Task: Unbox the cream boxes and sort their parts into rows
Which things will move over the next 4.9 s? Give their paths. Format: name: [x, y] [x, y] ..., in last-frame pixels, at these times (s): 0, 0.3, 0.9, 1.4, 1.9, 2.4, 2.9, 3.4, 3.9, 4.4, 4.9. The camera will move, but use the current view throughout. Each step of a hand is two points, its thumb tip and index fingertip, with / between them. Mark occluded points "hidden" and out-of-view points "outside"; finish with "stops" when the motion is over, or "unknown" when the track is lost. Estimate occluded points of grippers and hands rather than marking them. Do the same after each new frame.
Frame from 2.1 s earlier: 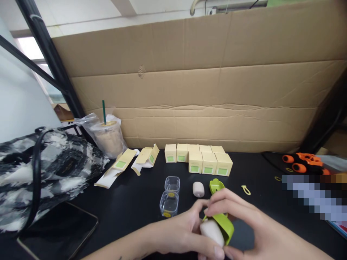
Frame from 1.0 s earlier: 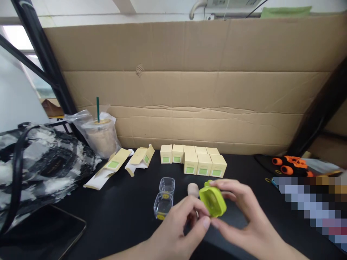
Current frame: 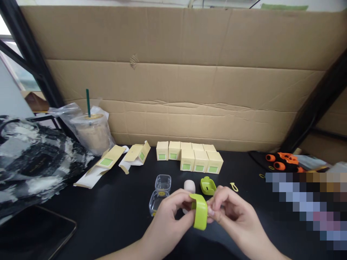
green plastic lid: [200, 212] [203, 219] [218, 207] [229, 194] [221, 186] stops
yellow plastic loop: [210, 210] [206, 207] [199, 201] [201, 204] [201, 205] [233, 186] [234, 187] hidden hidden hidden [235, 188]
cream box with green label: [187, 160] [187, 160] [187, 160] [187, 160] [187, 160] [187, 160] [187, 160] [185, 161] [183, 171] [191, 194] [184, 182]
left hand: [203, 211]/[205, 214] [206, 221]/[204, 217] [189, 202]/[191, 204] [192, 206]/[194, 208] [195, 208]/[196, 210] [201, 221]/[203, 213] [187, 197]/[184, 194] [169, 170]/[165, 176] [183, 190]/[179, 163] [184, 201]/[192, 175] [178, 191]/[182, 175]
right hand: [210, 207]/[215, 212] [204, 236]/[196, 210] [223, 217]/[229, 220] [230, 199]/[234, 204] [221, 195]/[217, 185] [229, 186]/[227, 184] [234, 181]/[238, 185] [190, 166]/[187, 154] [196, 178]/[188, 159] [205, 197]/[202, 184] [211, 217]/[199, 219]

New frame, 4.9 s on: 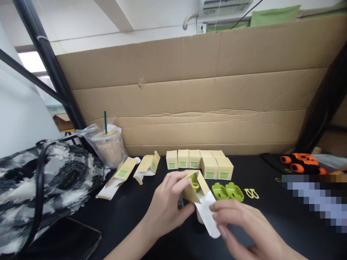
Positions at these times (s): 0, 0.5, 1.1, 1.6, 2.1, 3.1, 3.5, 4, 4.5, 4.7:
cream box with green label: [196, 188] [197, 186] [202, 188] [199, 185] [177, 165] [198, 190] [198, 189] [197, 190] [196, 194] [195, 205]
green plastic lid: [194, 182] [203, 192] [216, 205] [214, 205] [219, 187] hidden hidden hidden hidden hidden
clear plastic cup: hidden hidden hidden [209, 207] [208, 182] hidden hidden hidden hidden hidden
yellow plastic loop: [195, 185] hidden hidden [219, 213] [230, 187] hidden hidden hidden hidden hidden
left hand: [191, 198]/[193, 182] [195, 206]/[202, 213] [197, 215]/[209, 224] [195, 210]/[207, 220] [174, 180]/[184, 181] [197, 186]/[186, 181] [195, 184]/[185, 180] [194, 182]/[188, 181] [197, 186]/[184, 177] [202, 193]/[187, 181]
right hand: [226, 223]/[214, 224] [220, 204]/[210, 197] [228, 224]/[218, 228] [229, 219]/[223, 225] [233, 190]/[239, 198] [221, 213]/[207, 211] [230, 220]/[208, 216] [232, 224]/[215, 226] [227, 226]/[208, 223] [231, 235]/[209, 232]

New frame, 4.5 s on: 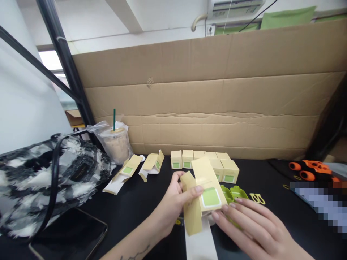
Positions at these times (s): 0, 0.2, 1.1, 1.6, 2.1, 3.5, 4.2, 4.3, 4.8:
cream box with green label: [203, 193] [202, 203] [146, 150] [146, 157] [141, 159] stops
green plastic lid: hidden hidden [235, 218] [235, 217] [234, 217] [226, 200] [233, 197] [232, 197] [229, 199]
clear plastic cup: hidden hidden [232, 230] [235, 229] [235, 229] [208, 206] [163, 189] [163, 189] [167, 189]
off-white sponge: hidden hidden hidden hidden hidden [218, 206] [227, 200] [226, 201] [224, 204]
left hand: [203, 186]/[189, 176] [208, 192]/[192, 181] [141, 157]/[151, 150] [142, 165]/[145, 152] [194, 181]/[194, 167] [214, 222]/[214, 189] [159, 197]/[164, 183] [161, 197]/[165, 183] [172, 192]/[172, 170]
right hand: [233, 227]/[212, 223] [237, 236]/[214, 232] [243, 216]/[232, 214] [237, 208]/[234, 205] [237, 212]/[245, 220] [234, 190]/[231, 199] [238, 189]/[232, 194] [236, 190]/[232, 195] [235, 188]/[232, 197]

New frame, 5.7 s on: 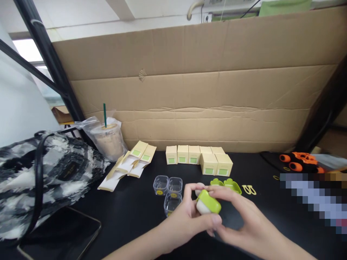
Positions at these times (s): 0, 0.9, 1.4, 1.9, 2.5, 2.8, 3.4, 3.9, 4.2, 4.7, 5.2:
green plastic lid: [209, 201] [225, 192] [231, 185] [226, 190] [209, 193] [211, 197] [209, 199] [219, 207] [227, 214] [225, 208] [224, 207]
off-white sponge: [203, 207] [198, 202] [192, 183] [190, 188] stops
yellow plastic loop: hidden [226, 190] [230, 184] [225, 188] [216, 188] [219, 192] [215, 195] [214, 205] [202, 187] [204, 191] hidden
left hand: [223, 220]/[208, 191] [209, 217]/[200, 181] [195, 189]/[197, 183] [197, 193]/[195, 184] [218, 199]/[211, 196] [220, 206]/[215, 200] [212, 205]/[210, 204] [208, 206]/[208, 207] [199, 189]/[199, 191] [203, 192]/[200, 194] [210, 215]/[211, 215]
right hand: [217, 218]/[209, 197] [226, 204]/[225, 179] [230, 195]/[231, 172] [224, 201]/[224, 177] [221, 204]/[214, 179] [218, 194]/[215, 191] [218, 201]/[214, 200] [225, 215]/[217, 197] [242, 218]/[239, 219] [236, 216]/[234, 215] [219, 223]/[206, 209]

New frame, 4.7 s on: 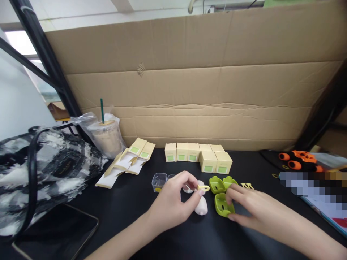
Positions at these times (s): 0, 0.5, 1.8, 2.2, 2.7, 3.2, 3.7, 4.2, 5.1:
cream box with green label: [208, 162] [208, 162] [208, 162] [209, 162] [200, 191] [199, 187] [197, 187] [196, 180] [193, 173]
yellow plastic loop: [203, 188] hidden [257, 189] stops
clear case with green lid: hidden hidden hidden hidden hidden hidden [199, 183] [201, 186] [205, 190]
left hand: [202, 190]/[199, 191] [208, 212]/[210, 213] [202, 198]/[208, 188] [199, 194]/[205, 182] [200, 201]/[201, 168] [198, 200]/[199, 165] [194, 196]/[199, 181] [193, 197]/[205, 207] [189, 186]/[196, 195]
right hand: [235, 213]/[232, 212] [218, 220]/[205, 207] [236, 164]/[229, 157] [215, 166]/[210, 161] [218, 191]/[204, 174] [215, 192]/[214, 177] [220, 203]/[206, 197] [214, 198]/[205, 195] [218, 199]/[205, 191]

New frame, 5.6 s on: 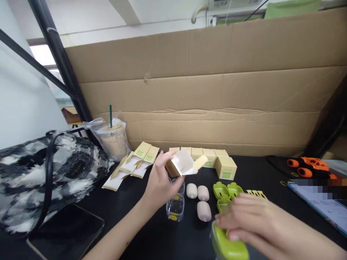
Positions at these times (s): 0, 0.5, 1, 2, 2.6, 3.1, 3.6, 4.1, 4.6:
cream box with green label: [180, 164] [193, 177] [201, 181] [199, 184] [197, 188] [199, 196] [208, 189] [188, 150] [130, 150]
clear case with green lid: [229, 244] [219, 238] stops
left hand: [181, 172]/[175, 160] [191, 170]/[188, 166] [199, 180]/[197, 178] [199, 180]/[193, 176] [197, 176]/[192, 174] [204, 186]/[193, 176] [202, 190]/[194, 166] [170, 171]/[181, 163] [130, 158]/[130, 148]
right hand: [230, 228]/[219, 231] [226, 202]/[208, 193] [228, 205]/[212, 199] [234, 215]/[215, 214] [231, 215]/[208, 209] [226, 227]/[202, 220] [239, 215]/[217, 207] [234, 195]/[220, 185] [234, 205]/[220, 195]

